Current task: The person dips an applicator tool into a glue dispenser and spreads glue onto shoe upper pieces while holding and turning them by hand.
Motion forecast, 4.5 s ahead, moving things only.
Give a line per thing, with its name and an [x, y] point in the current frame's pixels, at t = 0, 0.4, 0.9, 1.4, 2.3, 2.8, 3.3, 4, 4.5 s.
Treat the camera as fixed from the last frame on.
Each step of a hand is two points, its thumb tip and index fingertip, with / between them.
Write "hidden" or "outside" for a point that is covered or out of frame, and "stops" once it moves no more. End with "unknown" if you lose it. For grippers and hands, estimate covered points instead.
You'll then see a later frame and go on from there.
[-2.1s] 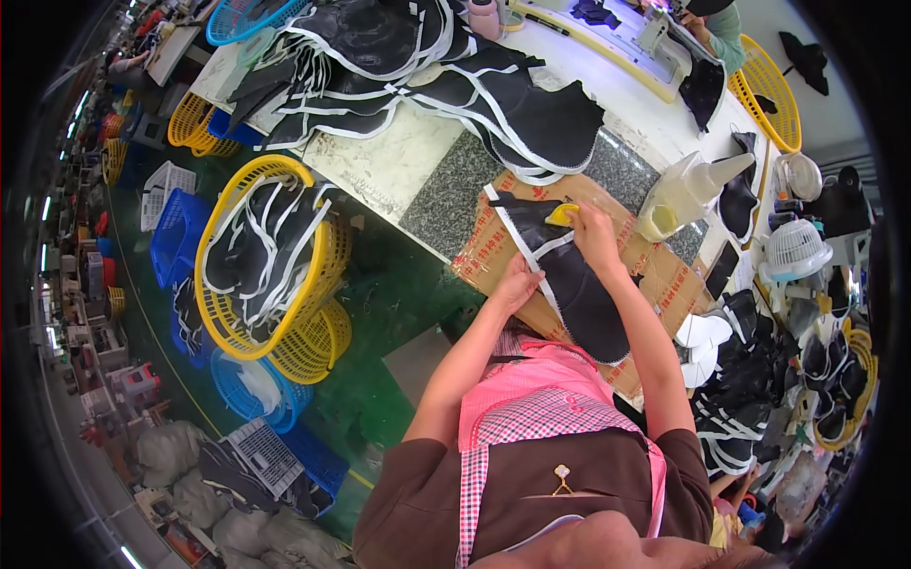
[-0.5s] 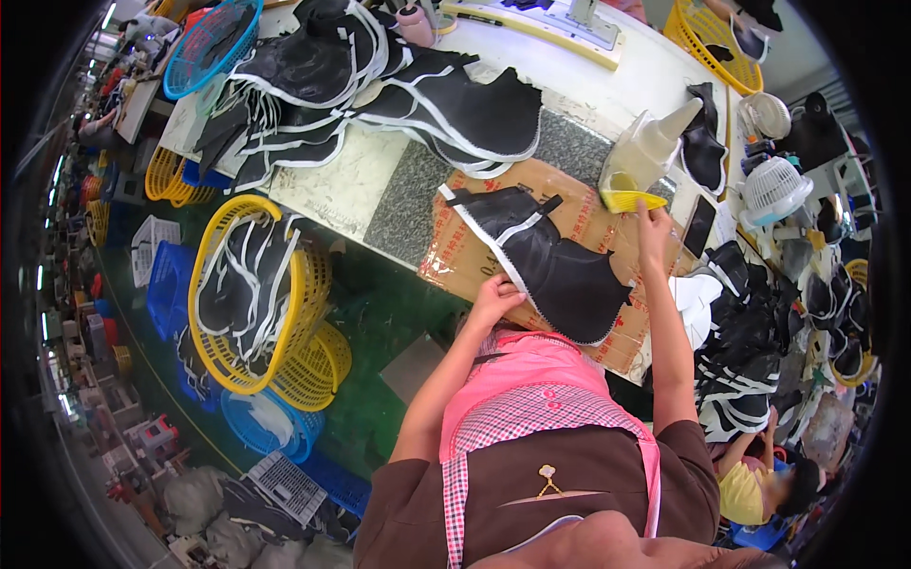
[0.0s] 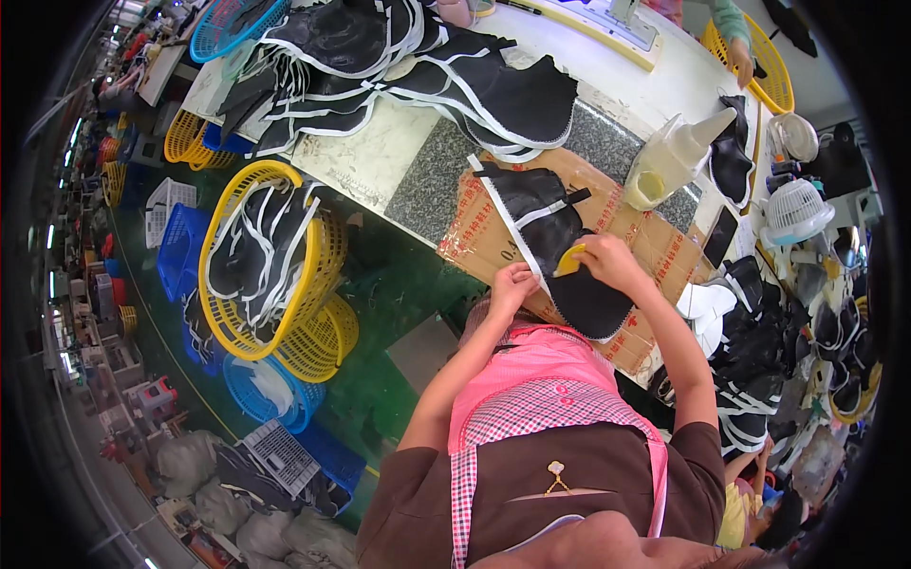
yellow glue applicator: [571, 259] [577, 252] [662, 191] [571, 216] [550, 250] [525, 272] [673, 192] [519, 243] [510, 251]
black shoe upper with white trim: [552, 245] [553, 245] [538, 221] [536, 234] [540, 232] [535, 228] [535, 227] [545, 216] [540, 219]
left hand: [537, 276]/[535, 266] [535, 273]/[534, 262] [569, 277]/[549, 230] [565, 289]/[576, 263] [534, 308]/[530, 304] [526, 313]/[525, 310] [497, 275]/[494, 268] [501, 299]/[502, 290] [497, 288]/[499, 283]
right hand: [579, 250]/[575, 246] [594, 258]/[590, 252] [673, 198]/[674, 194] [584, 219]/[585, 216] [561, 259]/[556, 249] [543, 277]/[533, 268] [677, 196]/[677, 197] [528, 249]/[529, 249] [525, 252]/[519, 247]

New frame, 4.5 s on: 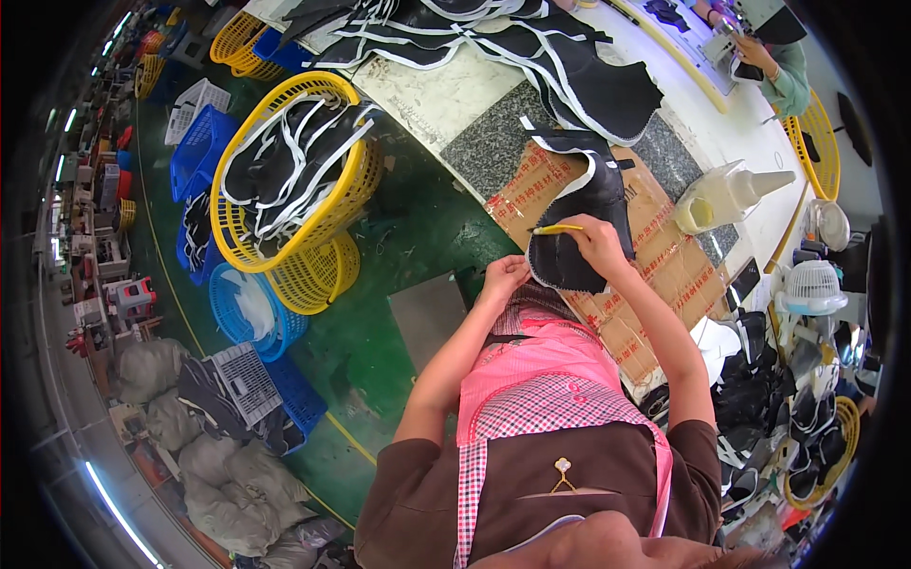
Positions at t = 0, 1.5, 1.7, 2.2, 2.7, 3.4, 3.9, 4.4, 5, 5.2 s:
yellow glue applicator: [558, 229] [606, 257] [616, 255] [638, 238] [636, 226] [688, 271] [705, 280] [706, 223] [689, 223] [689, 223]
black shoe upper with white trim: [587, 211] [583, 217] [580, 219] [577, 217] [576, 217] [582, 91] outside outside stops
black shoe upper with white trim: [592, 80] [592, 80] [592, 80] [592, 80] [592, 80] [592, 80] [592, 80] [602, 85] [611, 262] [604, 283]
left hand: [526, 264]/[528, 259] [516, 231]/[518, 229] [514, 224]/[516, 221] [511, 224]/[512, 221] [509, 208]/[504, 200] [548, 54]/[562, 45] [516, 19]/[509, 1] [558, 57]/[557, 43] [580, 265]/[591, 253] [566, 292]/[584, 281]
right hand: [572, 234]/[567, 228] [625, 252]/[611, 245] [636, 258]/[621, 252] [646, 248]/[642, 241] [647, 234]/[647, 233] [693, 282]/[686, 283] [709, 290]/[701, 291] [705, 230]/[708, 235] [657, 292]/[660, 272] [664, 309]/[679, 295]

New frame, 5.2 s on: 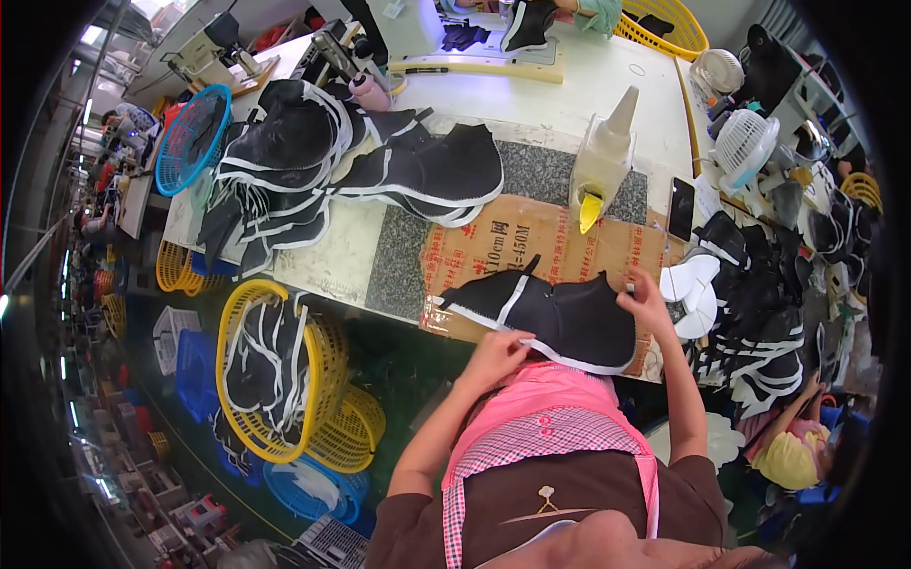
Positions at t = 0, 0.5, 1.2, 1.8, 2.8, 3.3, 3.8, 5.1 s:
yellow glue applicator: [589, 211] [592, 210] [536, 221] [598, 194] [508, 255] [523, 277] [553, 235] [538, 250]
black shoe upper with white trim: [555, 316] [551, 308] [554, 290] [553, 287] [558, 283] [556, 285] [552, 285] [544, 286]
left hand: [524, 350]/[533, 331] [506, 296]/[527, 277] [515, 281]/[525, 265] [519, 309]/[527, 283] [510, 301]/[510, 297] [507, 299]/[508, 292] [501, 295]/[501, 289] [517, 303]/[509, 286]
right hand: [622, 296]/[628, 272] [601, 224]/[594, 204] [549, 217]/[550, 216] [610, 196]/[609, 193] [510, 261]/[512, 259] [533, 269]/[536, 269] [566, 236]/[562, 230] [548, 257]/[540, 248]

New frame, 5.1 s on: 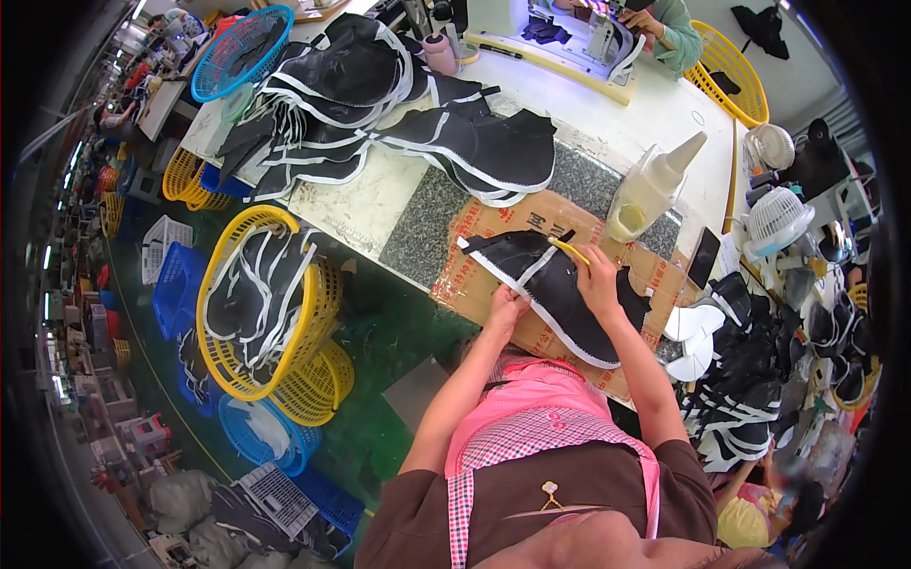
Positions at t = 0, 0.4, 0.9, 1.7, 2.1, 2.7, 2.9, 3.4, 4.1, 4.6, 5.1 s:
yellow glue applicator: [569, 252] [527, 263] [565, 238] [647, 232] [641, 229] [549, 251] [536, 303] [653, 221] [557, 250] [574, 269] [565, 270]
black shoe upper with white trim: [559, 289] [564, 289] [559, 288] [547, 288] [534, 271] [537, 275] [534, 275] [528, 264] [518, 263] stops
left hand: [530, 297]/[527, 279] [530, 299]/[525, 276] [530, 296]/[521, 272] [510, 273]/[496, 245] [503, 278]/[500, 266] [517, 307]/[499, 298] [516, 307]/[495, 300] [528, 293]/[512, 262] [557, 330]/[565, 308] [545, 323]/[556, 313] [528, 346]/[538, 332]
right hand: [577, 262]/[572, 251] [544, 262]/[542, 256] [570, 247]/[574, 250] [647, 241]/[647, 238] [644, 230]/[639, 237] [560, 262]/[556, 256] [557, 292]/[549, 288] [657, 226]/[657, 227] [571, 253]/[569, 247] [578, 259]/[579, 260] [574, 270]/[574, 269]

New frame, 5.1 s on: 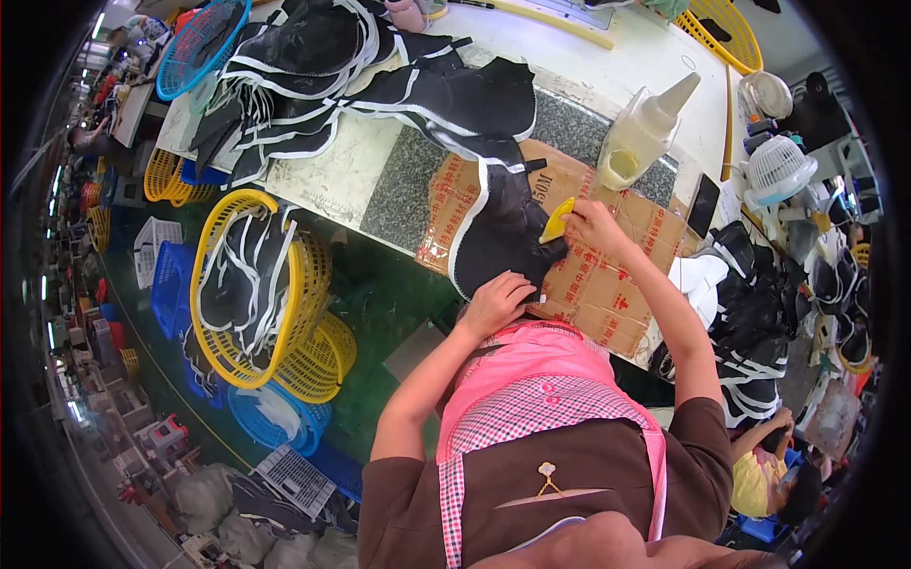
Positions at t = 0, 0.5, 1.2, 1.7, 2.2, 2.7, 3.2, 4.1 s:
yellow glue applicator: [557, 220] [539, 249] [629, 174] [633, 184] [597, 267] [584, 299] [589, 301] [540, 259]
black shoe upper with white trim: [505, 223] [504, 221] [506, 222] [520, 236] [520, 240] [521, 238] stops
left hand: [524, 303]/[532, 288] [504, 309]/[515, 298] [531, 305]/[539, 296] [580, 279]/[581, 271] [504, 271]/[496, 265] [501, 268]/[498, 272] stops
right hand: [565, 220]/[565, 220] [550, 251]/[541, 244] [634, 178]/[634, 177] [639, 186]/[635, 192] [608, 270]/[608, 265] [599, 295]/[597, 290] [584, 309]/[584, 304] [562, 274]/[550, 258]

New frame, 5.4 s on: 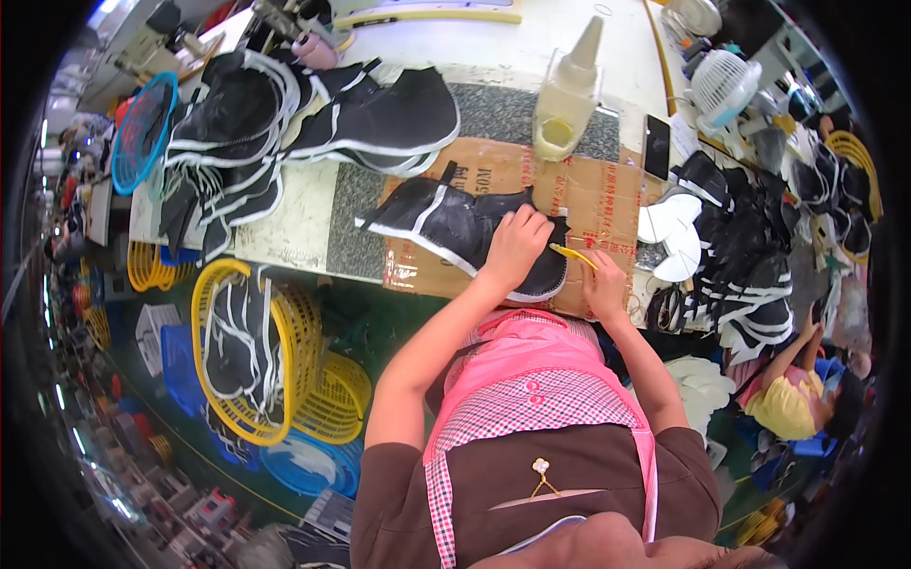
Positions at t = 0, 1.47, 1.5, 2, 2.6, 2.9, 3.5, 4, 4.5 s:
yellow glue applicator: [572, 255] [551, 225] [552, 220] [568, 228] [555, 224] [560, 253] [562, 232] [605, 218] [620, 198]
black shoe upper with white trim: [473, 230] [483, 238] [482, 237] [485, 233] [481, 231] [489, 233] [472, 231] [295, 137] [226, 99]
left hand: [538, 241]/[545, 231] [532, 194]/[536, 191] [532, 193]/[536, 190] [522, 184]/[526, 182] [529, 179]/[532, 180] [469, 197]/[478, 199] [478, 263]/[474, 258] [271, 163]/[258, 142] [354, 145]/[342, 128]
right hand: [585, 263]/[581, 254] [565, 229]/[566, 225] [567, 223]/[567, 219] [581, 237]/[575, 225] [565, 227]/[562, 220] [576, 254]/[571, 244] [565, 243]/[565, 237] [618, 226]/[611, 225] [625, 200]/[618, 208]

